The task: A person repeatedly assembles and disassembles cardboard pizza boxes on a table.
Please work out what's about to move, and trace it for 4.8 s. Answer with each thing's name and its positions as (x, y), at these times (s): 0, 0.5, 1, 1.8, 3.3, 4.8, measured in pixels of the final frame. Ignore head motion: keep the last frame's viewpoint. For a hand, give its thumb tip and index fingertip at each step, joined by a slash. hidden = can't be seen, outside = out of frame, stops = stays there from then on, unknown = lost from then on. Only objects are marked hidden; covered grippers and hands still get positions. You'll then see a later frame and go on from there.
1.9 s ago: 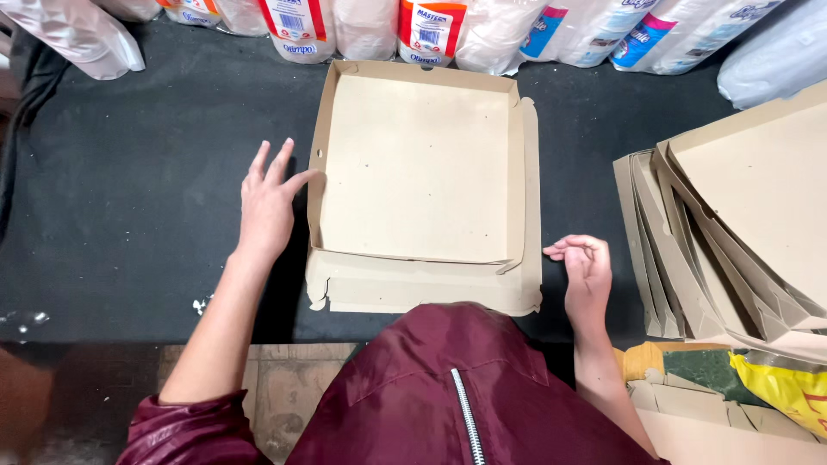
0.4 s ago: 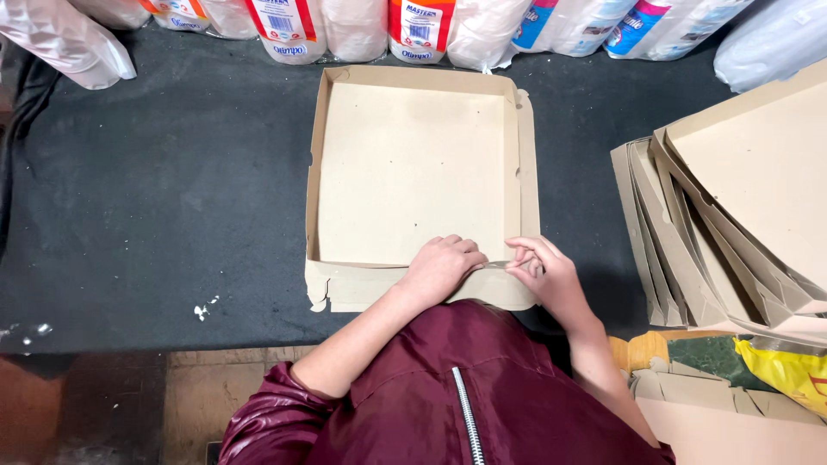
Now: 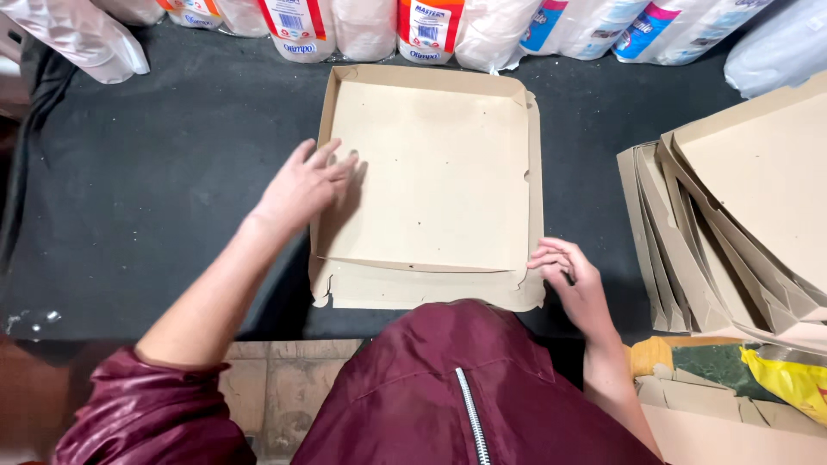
brown cardboard pizza box tray: (426, 168) (426, 172) (422, 169) (423, 171) (443, 162) (547, 132)
left hand: (332, 191)/(341, 185) (405, 275)/(399, 264) (478, 262)/(468, 259) (502, 262)/(497, 266) (483, 266)/(474, 263) (336, 221)/(395, 189)
right hand: (544, 266)/(542, 240) (577, 256)/(578, 234) (516, 269)/(507, 240) (515, 266)/(508, 243) (519, 276)/(510, 259) (642, 213)/(771, 146)

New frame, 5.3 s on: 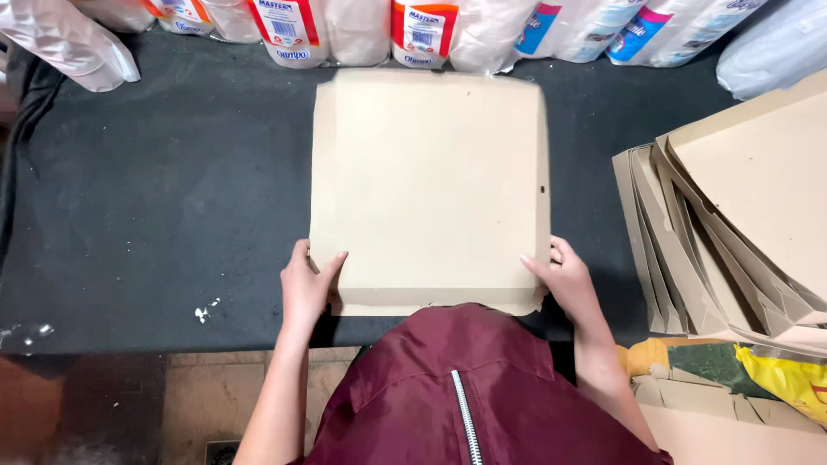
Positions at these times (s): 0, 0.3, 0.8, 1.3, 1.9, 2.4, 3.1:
left hand: (341, 257)/(322, 254) (342, 252)/(315, 250) (395, 248)/(384, 212) (417, 248)/(407, 212) (441, 240)/(431, 199) (418, 255)/(403, 217) (364, 253)/(339, 218)
right hand: (525, 258)/(540, 241) (522, 263)/(544, 254) (521, 260)/(549, 222) (517, 261)/(532, 232) (464, 165)/(480, 134) (468, 226)/(479, 193) (615, 202)/(634, 172)

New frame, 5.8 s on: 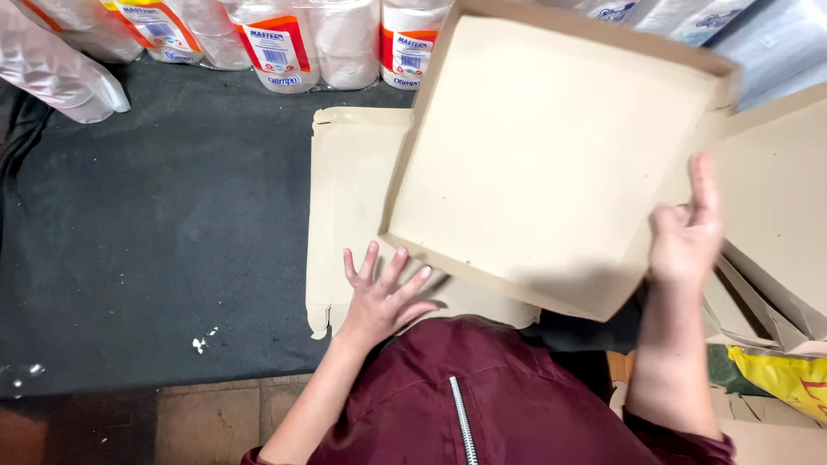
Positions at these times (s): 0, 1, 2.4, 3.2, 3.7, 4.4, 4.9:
brown cardboard pizza box tray: (549, 158) (421, 184) stops
left hand: (442, 305)/(427, 266) (455, 273)/(446, 274) (420, 271)/(425, 269) (447, 299)/(441, 295) (478, 275)/(472, 278) (487, 277)/(482, 281) (496, 275)/(490, 278)
right hand: (670, 213)/(719, 157) (514, 280)/(509, 281) (541, 269)/(540, 263) (553, 270)/(555, 259) (516, 288)/(512, 279) (511, 283)/(517, 277) (518, 284)/(526, 280)

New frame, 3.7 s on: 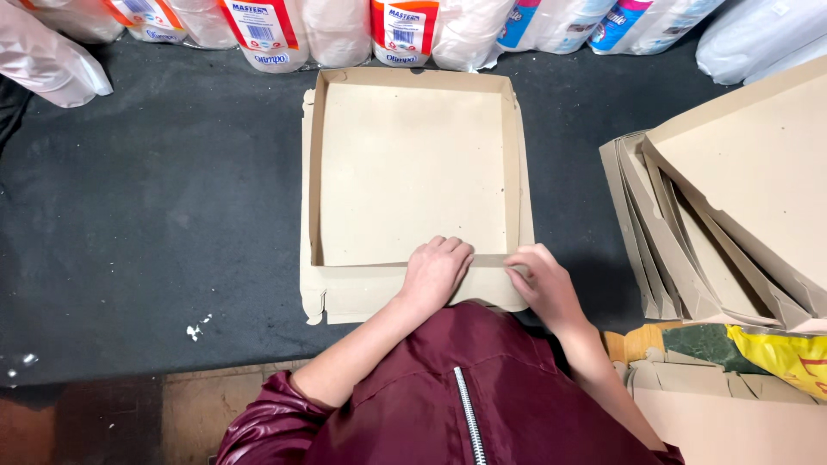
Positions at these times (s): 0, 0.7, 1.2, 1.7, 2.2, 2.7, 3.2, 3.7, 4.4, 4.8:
brown cardboard pizza box tray: (415, 171) (414, 170) (415, 169) (416, 169) (401, 184) (411, 174) (410, 175) (412, 176) (422, 183) (412, 176)
left hand: (472, 258)/(466, 261) (481, 259)/(476, 264) (490, 257)/(484, 261) (395, 209)/(395, 205) (344, 271)/(340, 263) (470, 266)/(461, 264) (469, 266)/(460, 266) (458, 263)/(452, 263) (402, 288)/(401, 282) (471, 267)/(461, 268)
right hand: (510, 270)/(506, 261) (506, 265)/(511, 259) (512, 266)/(520, 262) (528, 267)/(528, 255) (579, 237)/(584, 230) (500, 280)/(499, 265) (499, 268)/(495, 254) (509, 286)/(518, 257) (552, 249)/(554, 237) (505, 280)/(503, 267)

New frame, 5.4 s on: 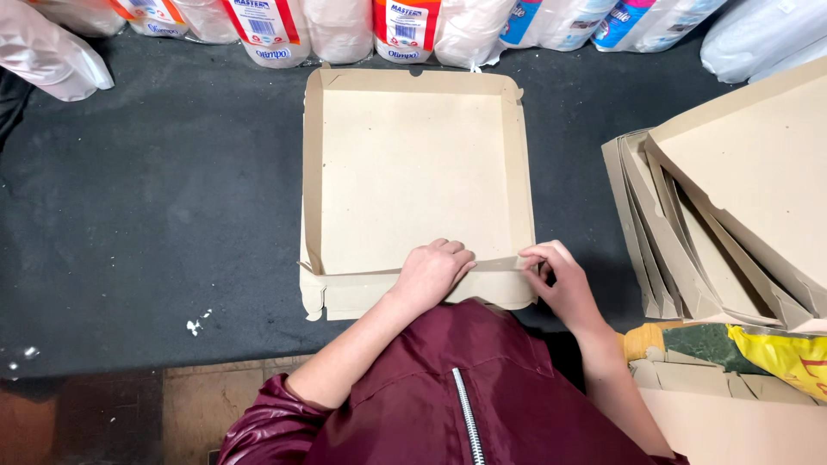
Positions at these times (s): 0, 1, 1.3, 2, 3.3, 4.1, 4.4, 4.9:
brown cardboard pizza box tray: (416, 173) (460, 88) (420, 170) (417, 190) (415, 197) stops
brown cardboard pizza box tray: (757, 168) (757, 168) (757, 168) (757, 168) (757, 168) (774, 172) (792, 99) (476, 188)
left hand: (472, 264)/(463, 267) (348, 219)/(346, 237) (337, 250)/(331, 252) (326, 251)/(301, 247) (429, 266)/(427, 228) (431, 264)/(428, 226) (430, 264)/(427, 225) (429, 279)/(420, 256)
right hand: (524, 274)/(519, 255) (597, 185)/(644, 150) (533, 232)/(543, 215) (524, 244)/(544, 215) (470, 152)/(483, 123) (687, 214)/(708, 186) (756, 169)/(746, 156) (458, 284)/(452, 284)

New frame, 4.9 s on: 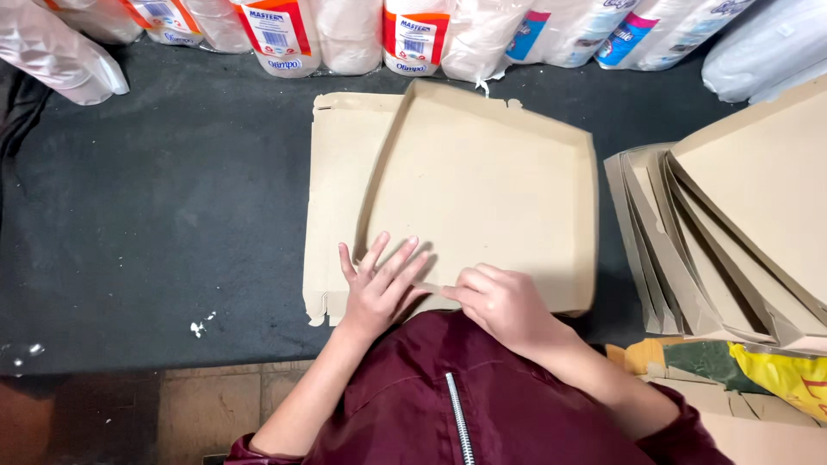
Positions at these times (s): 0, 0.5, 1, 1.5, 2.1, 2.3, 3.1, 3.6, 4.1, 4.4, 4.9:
brown cardboard pizza box tray: (481, 198) (428, 170) (433, 164) (431, 167) (427, 164) (426, 165) (416, 191) (413, 175) stops
left hand: (432, 286)/(424, 263) (410, 266)/(407, 264) (455, 259)/(455, 258) (451, 258)/(455, 259) (492, 263)/(488, 270) (491, 263)/(487, 268) (329, 270)/(330, 272) (486, 278)/(476, 275) (486, 270)/(477, 274) (483, 269)/(476, 274) (302, 186)/(318, 173)
right hand: (461, 291)/(455, 291) (486, 274)/(482, 262) (513, 270)/(510, 261) (513, 270)/(513, 250) (510, 272)/(511, 259) (520, 277)/(523, 256) (556, 246)/(560, 222) (522, 261)/(527, 247) (496, 278)/(490, 270) (499, 279)/(498, 266) (523, 276)/(521, 254)

